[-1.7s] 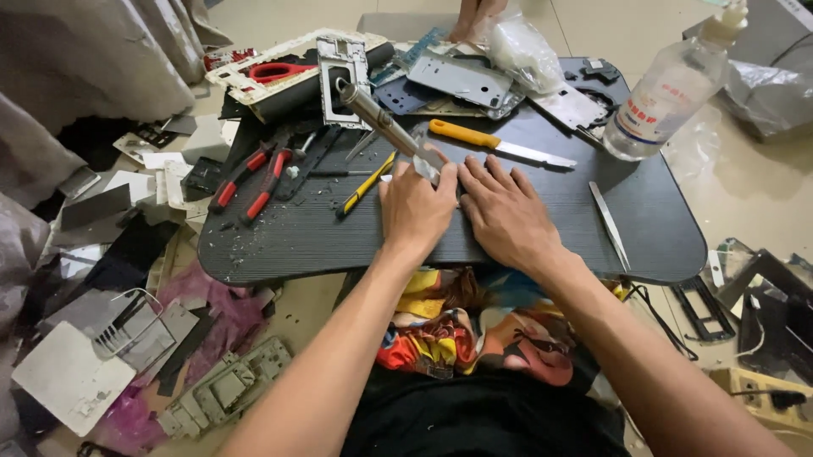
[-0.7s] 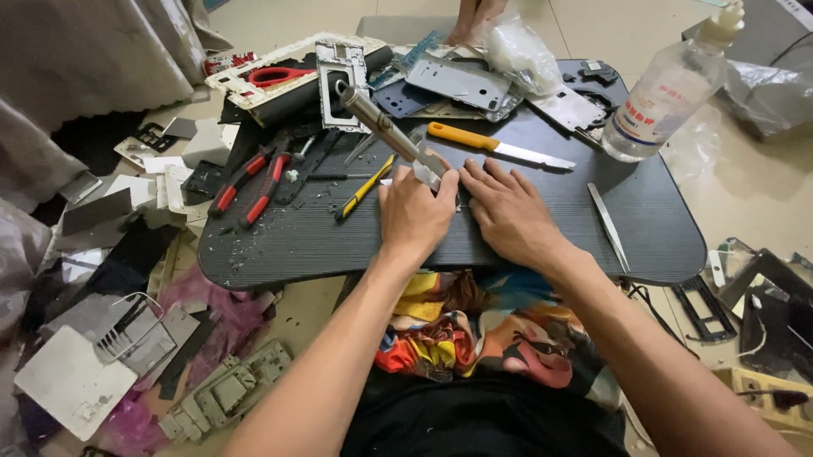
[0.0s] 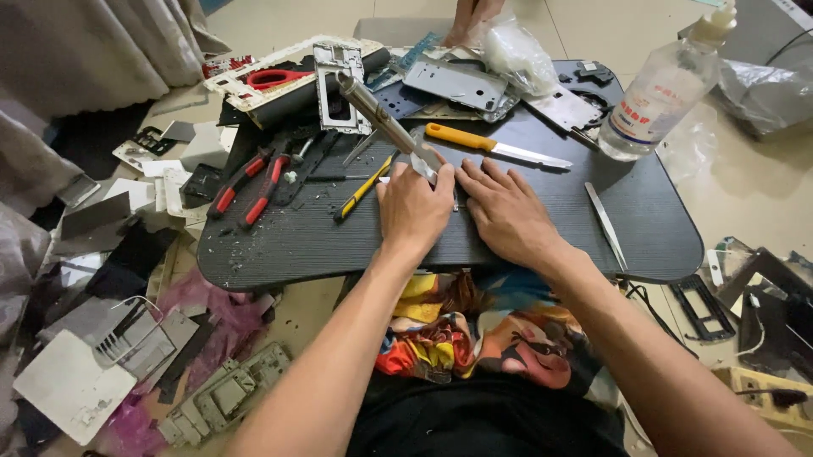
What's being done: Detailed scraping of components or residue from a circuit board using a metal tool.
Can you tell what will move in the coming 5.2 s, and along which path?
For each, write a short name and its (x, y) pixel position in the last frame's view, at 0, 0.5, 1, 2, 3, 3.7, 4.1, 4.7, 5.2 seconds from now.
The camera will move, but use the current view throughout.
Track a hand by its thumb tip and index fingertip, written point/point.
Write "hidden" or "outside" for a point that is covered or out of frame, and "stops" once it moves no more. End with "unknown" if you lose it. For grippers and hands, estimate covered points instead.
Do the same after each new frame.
long metal scraping tool with cylindrical handle: (394, 131) (394, 129) (395, 131) (393, 133) (383, 146) (394, 138) (396, 140) (401, 144) (405, 145)
left hand: (454, 165)/(441, 176) (455, 165)/(447, 173) (455, 166)/(444, 184) (454, 161)/(441, 177) (451, 176)/(433, 189) (459, 169)/(438, 195) (465, 169)/(444, 199) (467, 171)/(454, 198) (474, 172)/(460, 195)
right hand: (471, 201)/(454, 164) (472, 202)/(455, 165) (472, 202)/(455, 165) (473, 201)/(456, 165) (494, 189)/(507, 171) stops

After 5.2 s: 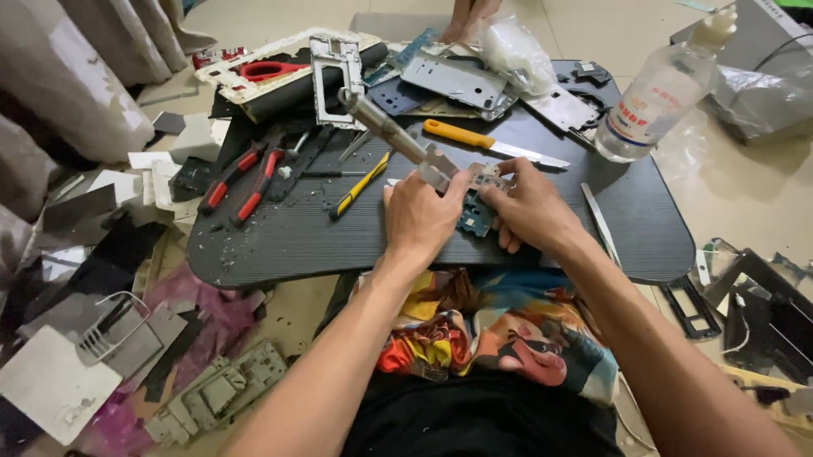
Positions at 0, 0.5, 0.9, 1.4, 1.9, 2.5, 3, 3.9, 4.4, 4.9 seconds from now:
long metal scraping tool with cylindrical handle: (403, 142) (403, 145) (413, 144) (421, 147) stops
left hand: (471, 170)/(456, 194) (462, 169)/(452, 192) (475, 169)/(463, 189) (479, 170)/(470, 187) stops

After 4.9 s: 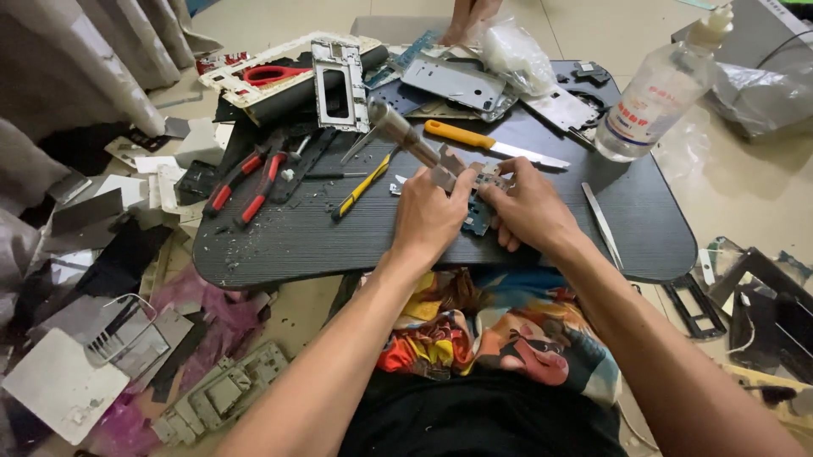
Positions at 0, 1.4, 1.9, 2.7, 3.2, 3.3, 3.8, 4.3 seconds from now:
long metal scraping tool with cylindrical handle: (419, 149) (429, 157) (431, 161) (432, 162) (379, 147) (369, 152) (393, 146) (398, 146)
left hand: (475, 171)/(471, 185) (481, 176)/(475, 181) (488, 182)/(481, 187) (482, 180)/(475, 183) (466, 167)/(454, 152) (459, 163)/(445, 154) (462, 166)/(463, 197) (468, 173)/(461, 193)

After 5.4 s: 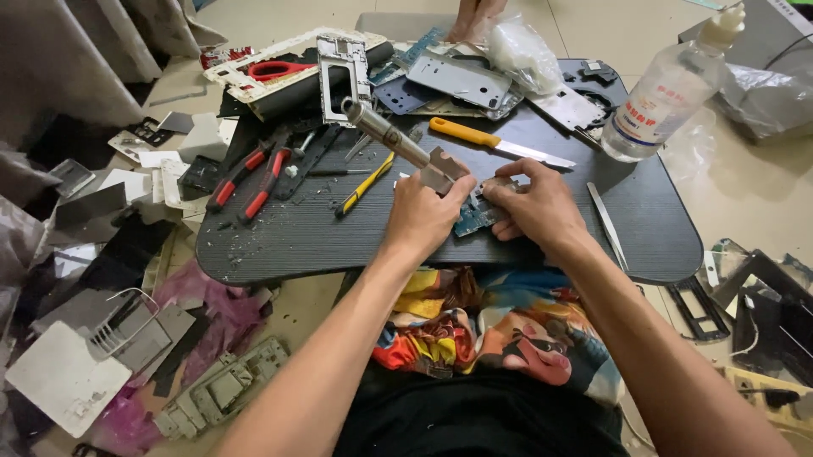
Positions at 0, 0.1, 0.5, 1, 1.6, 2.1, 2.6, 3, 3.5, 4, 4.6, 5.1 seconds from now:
long metal scraping tool with cylindrical handle: (409, 149) (408, 148) (407, 145) (408, 146) (407, 142) (409, 140) (409, 145) (351, 145) (332, 144) (354, 141) stops
small silver razor blade: (408, 182) (408, 182) (408, 182) (408, 182) (408, 182) (408, 182) (408, 182) (408, 182) (408, 182) (423, 191) (457, 185) hidden
left hand: (477, 174)/(470, 195) (477, 174)/(469, 194) (476, 170)/(470, 194) (474, 174)/(469, 197) (472, 168)/(468, 191) (469, 169)/(465, 195) (470, 167)/(465, 201) (430, 137)/(424, 161) (419, 129)/(408, 151) (415, 190)/(410, 187) (451, 187)/(452, 191) (460, 192)/(454, 198)

